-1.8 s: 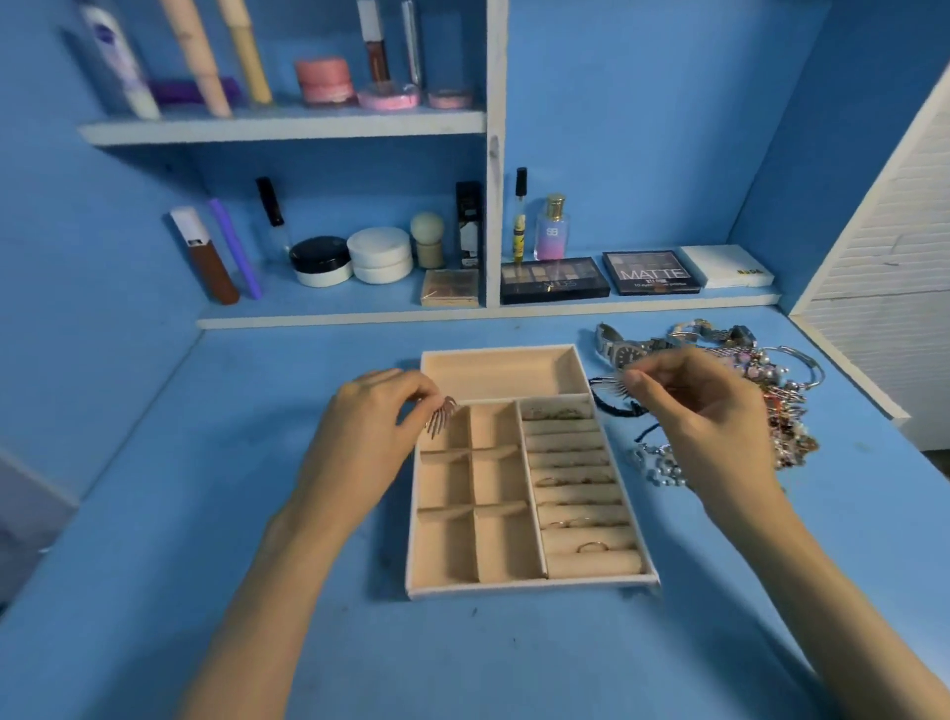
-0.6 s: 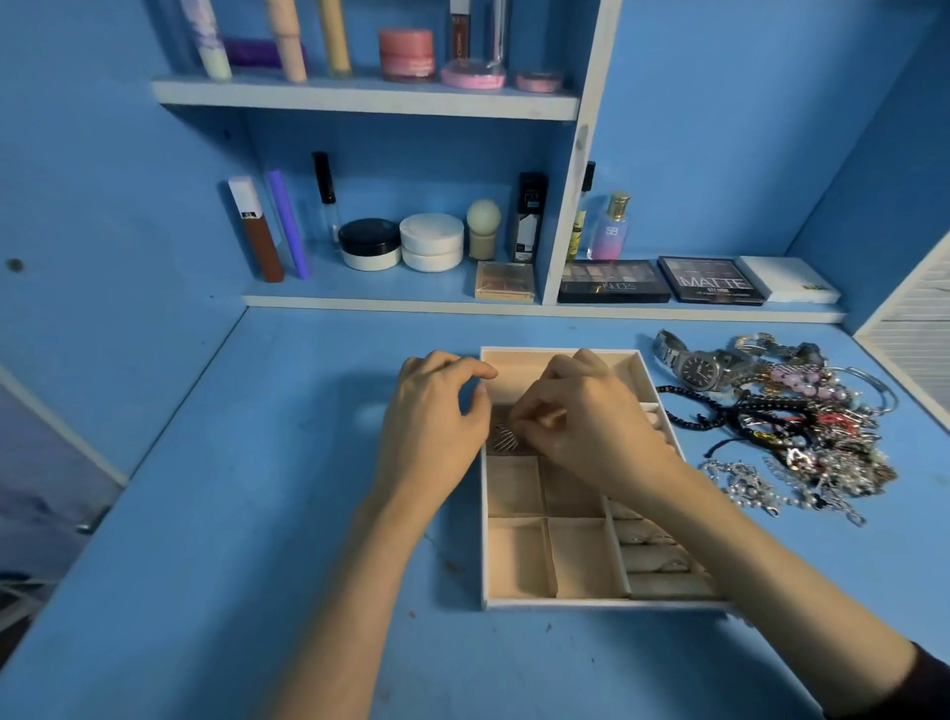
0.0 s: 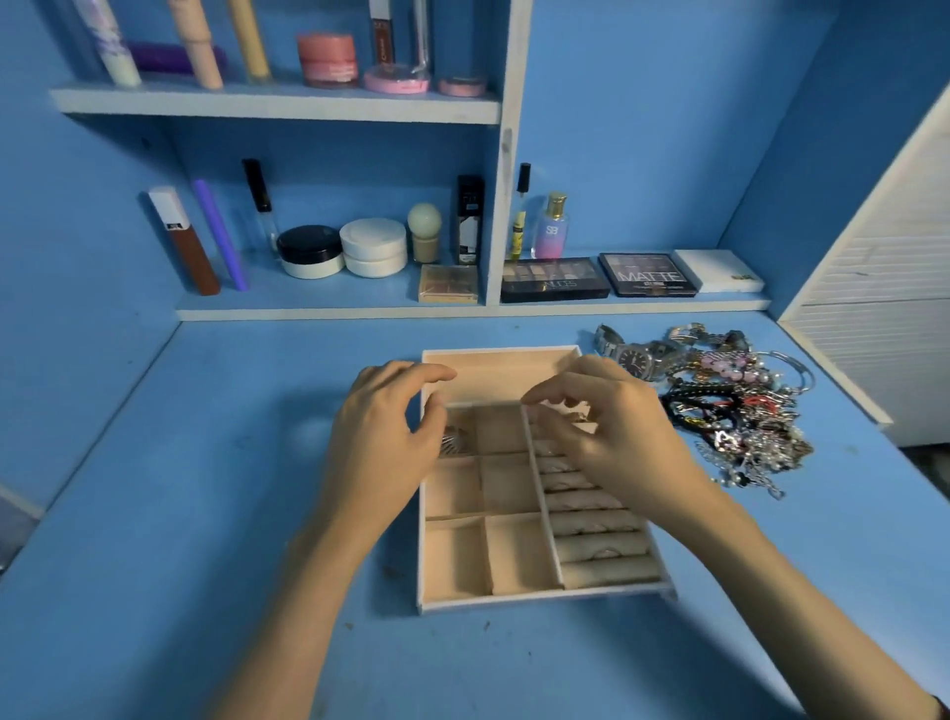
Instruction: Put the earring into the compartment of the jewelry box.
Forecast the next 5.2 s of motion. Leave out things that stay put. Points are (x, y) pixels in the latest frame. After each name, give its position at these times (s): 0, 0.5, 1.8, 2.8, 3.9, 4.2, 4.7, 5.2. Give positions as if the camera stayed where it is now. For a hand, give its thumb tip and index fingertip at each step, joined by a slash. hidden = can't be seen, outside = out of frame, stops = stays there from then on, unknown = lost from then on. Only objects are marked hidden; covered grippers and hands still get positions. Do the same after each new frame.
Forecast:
small silver earring: hidden hidden (652, 429) (655, 437) (530, 395) (514, 435) stops
small silver earring: hidden hidden hidden (698, 460) (644, 405) (593, 409) (542, 409) (501, 430)
left hand: (436, 389)/(454, 371) (654, 420)/(664, 404) (663, 416)/(677, 404) (666, 419)/(677, 406) (533, 393)/(551, 378) (514, 420)/(543, 414) (482, 381)/(497, 362) (472, 373)/(487, 357)
right hand: (535, 409)/(520, 406) (721, 414)/(701, 405) (664, 457)/(694, 455) (690, 458)/(708, 463) (638, 404)/(633, 411) (592, 402)/(584, 406) (550, 412)/(538, 406) (525, 428)/(510, 430)

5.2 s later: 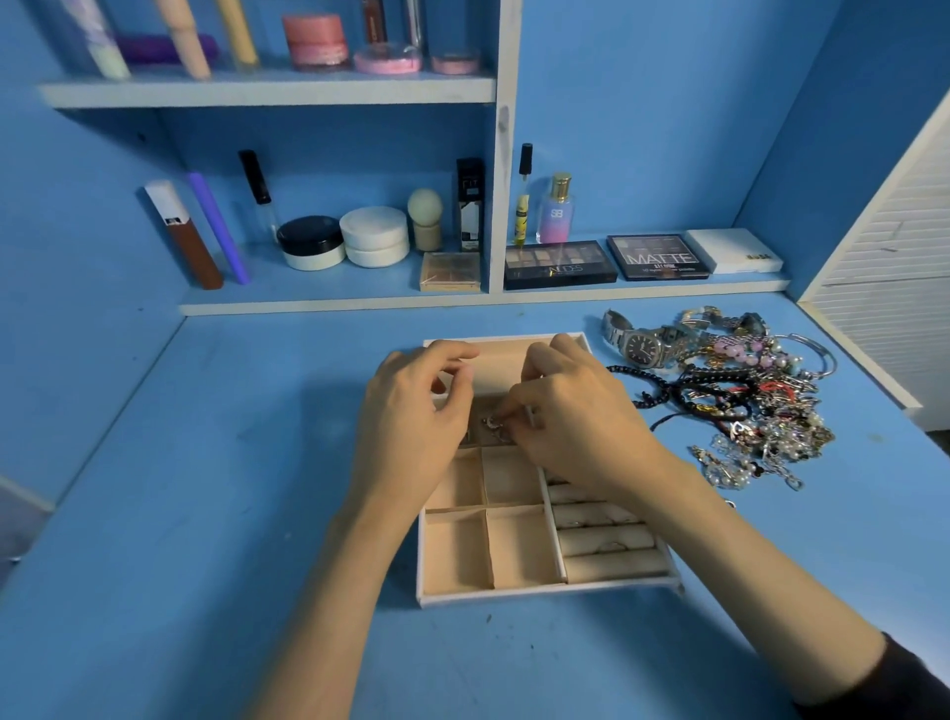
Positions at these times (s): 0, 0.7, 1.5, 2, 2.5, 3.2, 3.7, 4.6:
pearl dangle earring with black charm: hidden hidden (713, 477) (713, 463) (705, 398) (683, 404) (640, 374) (462, 398)
small silver loop earring: hidden hidden hidden hidden (723, 477) (708, 470) (717, 374) (494, 425)
left hand: (463, 365)/(478, 349) (625, 406)/(637, 387) (727, 470)/(728, 476) (755, 422)/(756, 424) (763, 359)/(776, 349) (732, 362)/(743, 355) (663, 325)/(687, 320) (449, 343)/(465, 344)
right hand: (520, 420)/(505, 422) (716, 389)/(689, 383) (785, 412)/(757, 399) (788, 411)/(757, 398) (740, 451)/(722, 445) (704, 475)/(704, 471) (721, 361)/(719, 372) (501, 411)/(496, 409)

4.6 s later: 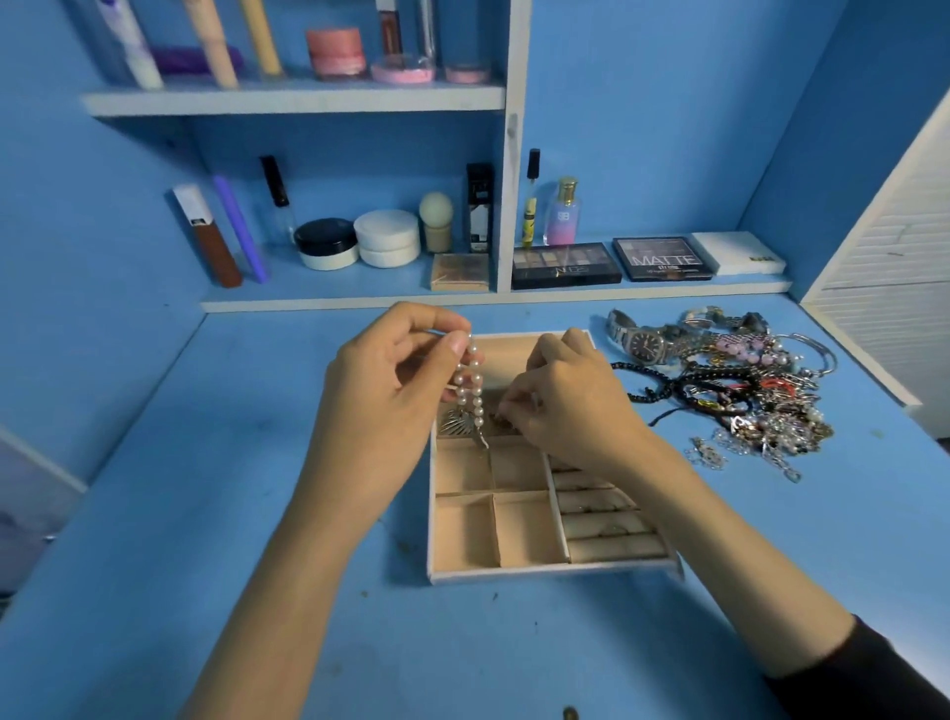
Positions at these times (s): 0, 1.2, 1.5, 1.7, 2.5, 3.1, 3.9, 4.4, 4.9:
pearl dangle earring with black charm: (471, 389) (470, 468) stops
small ornate silver drop earring: (701, 451) (701, 451) (701, 451) (701, 451) (715, 447) (719, 417) (692, 401) (561, 380) (526, 449)
small ornate silver drop earring: (712, 457) (712, 457) (712, 457) (712, 457) (712, 457) (728, 446) (753, 419) (658, 418) (566, 416)
left hand: (459, 333)/(474, 333) (474, 432)/(490, 428) (628, 426)/(639, 413) (697, 425)/(708, 412) (723, 433)/(712, 435) (729, 384)/(730, 392) (695, 371)/(699, 380) (557, 345)/(561, 347) (521, 422)/(527, 427)
right hand: (507, 403)/(503, 401) (579, 380)/(571, 383) (712, 375)/(702, 378) (763, 405)/(741, 394) (791, 416)/(765, 402) (749, 445)/(739, 439) (750, 392)/(752, 394) (646, 388)/(650, 378) (560, 394)/(560, 378)

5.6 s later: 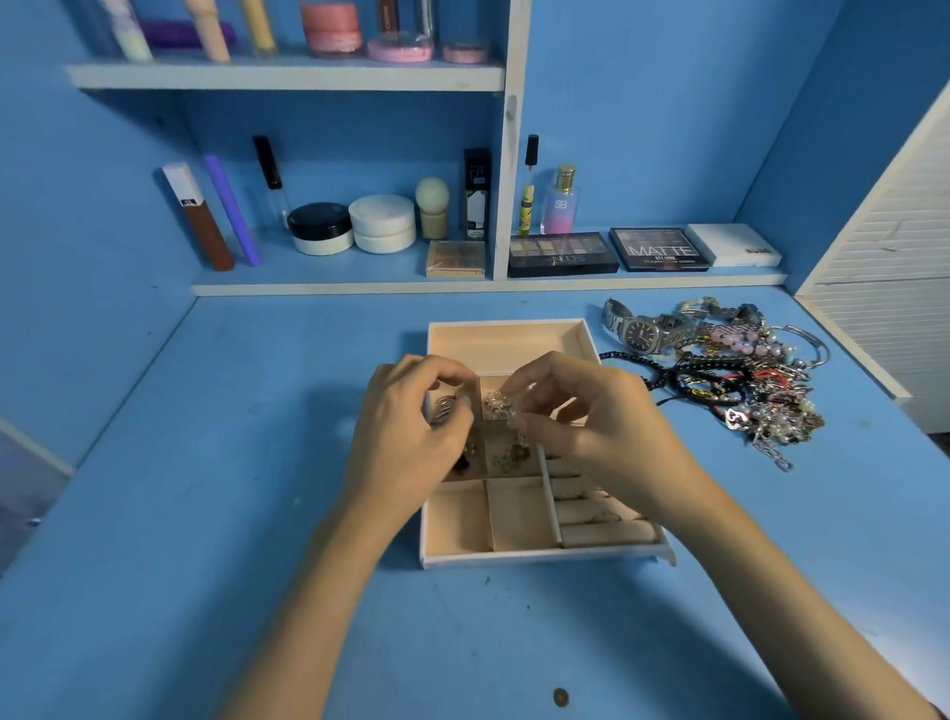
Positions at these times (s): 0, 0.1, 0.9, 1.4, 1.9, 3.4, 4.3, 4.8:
small silver heart earring: hidden hidden hidden (743, 417) (737, 419) (713, 401) (659, 370) (630, 370)
silver heart dangle earring with black bead: hidden hidden hidden hidden hidden (775, 377) (721, 345) (703, 308)
left hand: (464, 396)/(481, 381) (460, 393)/(477, 376) (519, 393)/(539, 379) (726, 397)/(740, 375) (755, 419)/(752, 402) (705, 388)/(719, 386) (640, 355)/(660, 341) (614, 364)/(631, 344)
right hand: (514, 421)/(501, 401) (508, 432)/(495, 413) (602, 405)/(582, 397) (818, 416)/(769, 385) (825, 424)/(779, 396) (783, 359)/(791, 357) (722, 326)/(718, 303) (706, 276)/(698, 258)

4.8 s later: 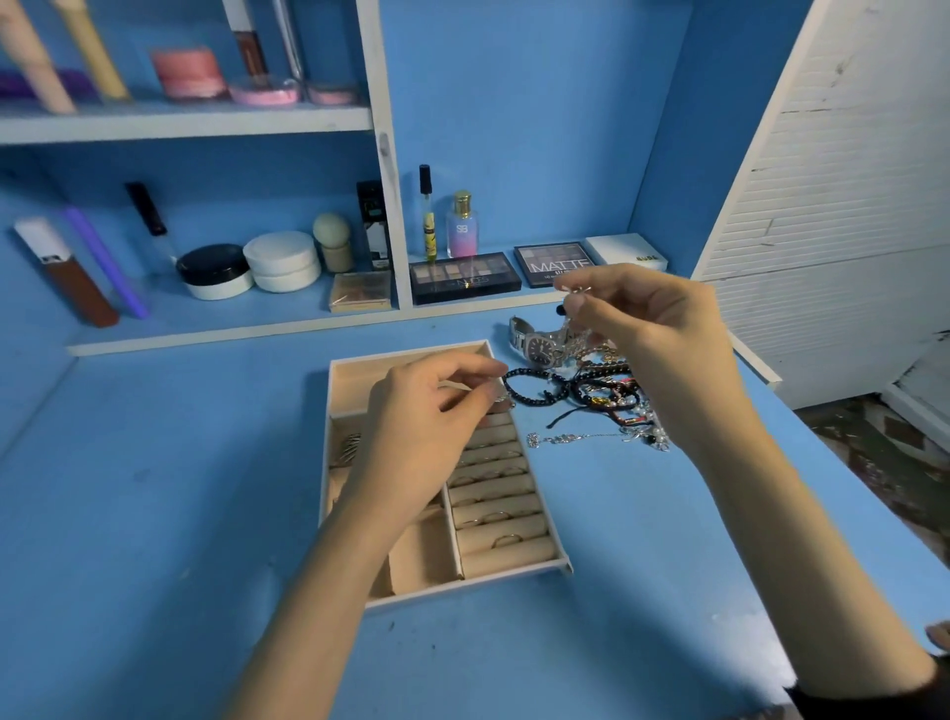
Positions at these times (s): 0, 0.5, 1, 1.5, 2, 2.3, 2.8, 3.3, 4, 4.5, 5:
small silver heart earring: (503, 395) (428, 403) (348, 418) (376, 429) (406, 433) stops
silver heart dangle earring with black bead: (567, 327) (500, 381) (422, 397) (414, 405) (421, 400) (379, 418) (343, 503) (360, 509) stops
thin silver chain earring: (561, 439) (561, 439) (561, 439) (561, 439) (561, 439) (561, 439) (561, 439) (575, 436) (591, 432) (597, 425) (630, 402)
left hand: (498, 387)/(510, 366) (420, 395)/(431, 371) (334, 410)/(340, 388) (374, 421)/(374, 401) (404, 419)/(415, 406) (340, 382)/(354, 368) (305, 389)/(321, 368) (388, 389)/(404, 375) (597, 423)/(590, 408) (576, 403)/(591, 411) (646, 336)/(650, 349)
right hand: (566, 296)/(555, 281) (501, 358)/(489, 338) (420, 381)/(402, 364) (413, 378)/(397, 366) (420, 376)/(402, 363) (376, 394)/(357, 384) (338, 488)/(313, 485) (475, 424)/(435, 425) (688, 390)/(656, 372) (698, 387)/(666, 369) (694, 395)/(663, 384)

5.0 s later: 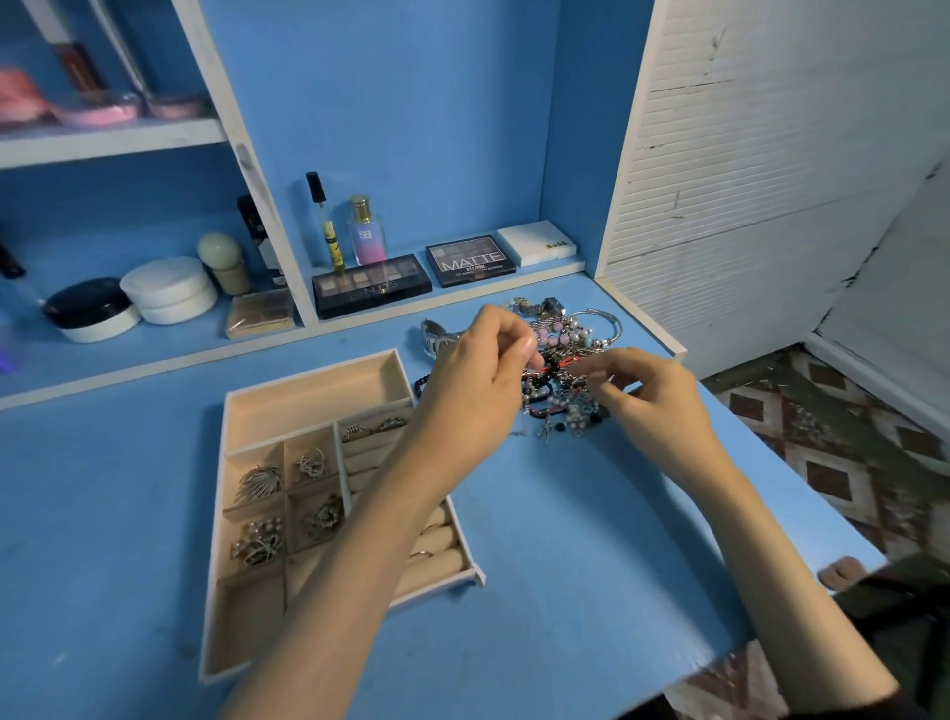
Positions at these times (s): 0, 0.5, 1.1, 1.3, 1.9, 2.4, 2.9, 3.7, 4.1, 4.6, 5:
thin silver chain earring: (525, 398) (528, 384) (509, 393) (488, 383) (260, 371) (150, 455) (186, 526) (219, 527) hidden hidden hidden
pearl dangle earring with black charm: (561, 425) (560, 423) (567, 368) (560, 358) (379, 406) (242, 442) (206, 465) (204, 477) (200, 522) (238, 548) (247, 546)
left hand: (532, 330)/(536, 342) (557, 324)/(560, 300) (530, 335)/(532, 310) (512, 325)/(512, 301) (313, 315)/(293, 258) (201, 398)/(177, 351) (224, 478)/(206, 439) (236, 480)/(236, 472) (193, 466)/(196, 450) (188, 464)/(195, 449) (246, 453)/(252, 437)
right hand: (597, 379)/(566, 372) (570, 407)/(562, 401) (571, 334)/(570, 340) (567, 317)/(565, 322) (392, 353)/(389, 352) (261, 403)/(266, 394) (216, 423)/(221, 416) (213, 430)/(213, 422) (204, 481)/(200, 477) (243, 529)/(223, 521) (310, 486)/(289, 480)

